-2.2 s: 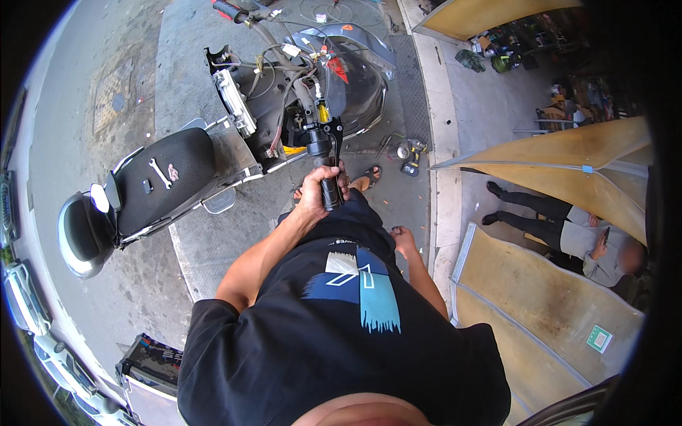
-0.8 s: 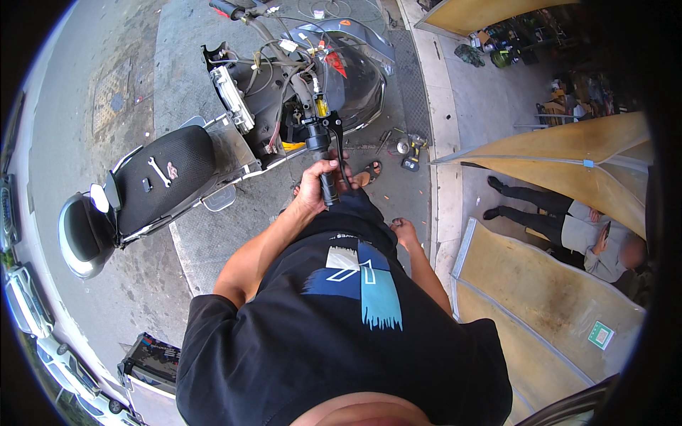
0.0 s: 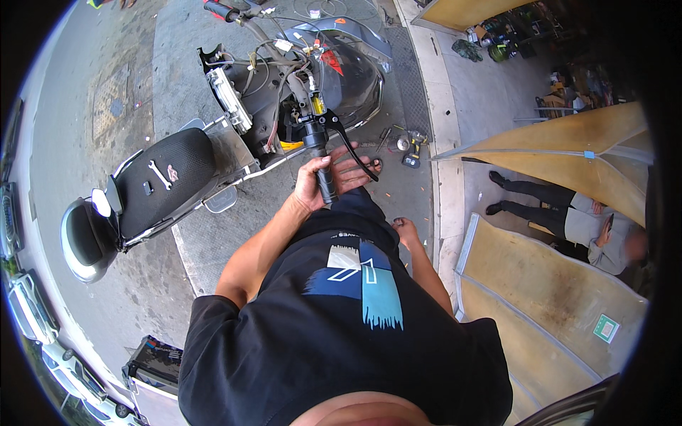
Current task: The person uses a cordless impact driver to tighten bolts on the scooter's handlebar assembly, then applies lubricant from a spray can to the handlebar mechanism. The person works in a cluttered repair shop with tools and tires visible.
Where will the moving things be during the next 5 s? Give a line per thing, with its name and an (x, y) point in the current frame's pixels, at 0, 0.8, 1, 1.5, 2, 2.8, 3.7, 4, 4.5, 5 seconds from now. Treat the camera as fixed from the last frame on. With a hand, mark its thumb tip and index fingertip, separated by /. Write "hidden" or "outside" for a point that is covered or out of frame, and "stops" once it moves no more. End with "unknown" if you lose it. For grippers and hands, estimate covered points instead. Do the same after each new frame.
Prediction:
black brake lever: (350, 146) (343, 146) (339, 144) (349, 146) (348, 146) (349, 146) (347, 147) (335, 141) (350, 146) (348, 147)
left hand: (327, 158)/(358, 144) (331, 159)/(349, 151) (331, 161)/(348, 150) (329, 157)/(358, 144) (330, 157)/(358, 145) (327, 157)/(360, 144) (329, 159)/(357, 150) (327, 161)/(345, 155) (327, 158)/(360, 147) (329, 159)/(358, 149)

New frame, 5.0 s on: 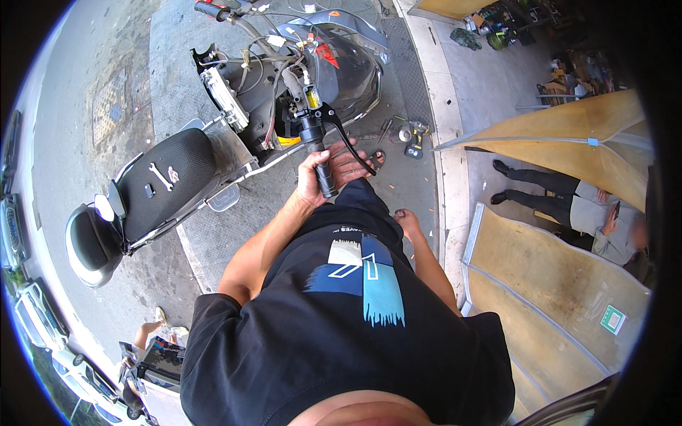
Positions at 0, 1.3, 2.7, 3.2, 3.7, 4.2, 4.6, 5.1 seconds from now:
left hand: (326, 153)/(355, 141) (327, 152)/(356, 141) (331, 154)/(332, 161) (322, 149)/(359, 138) (326, 152)/(355, 141) (324, 153)/(344, 148) (324, 151)/(358, 138) (326, 151)/(356, 139)

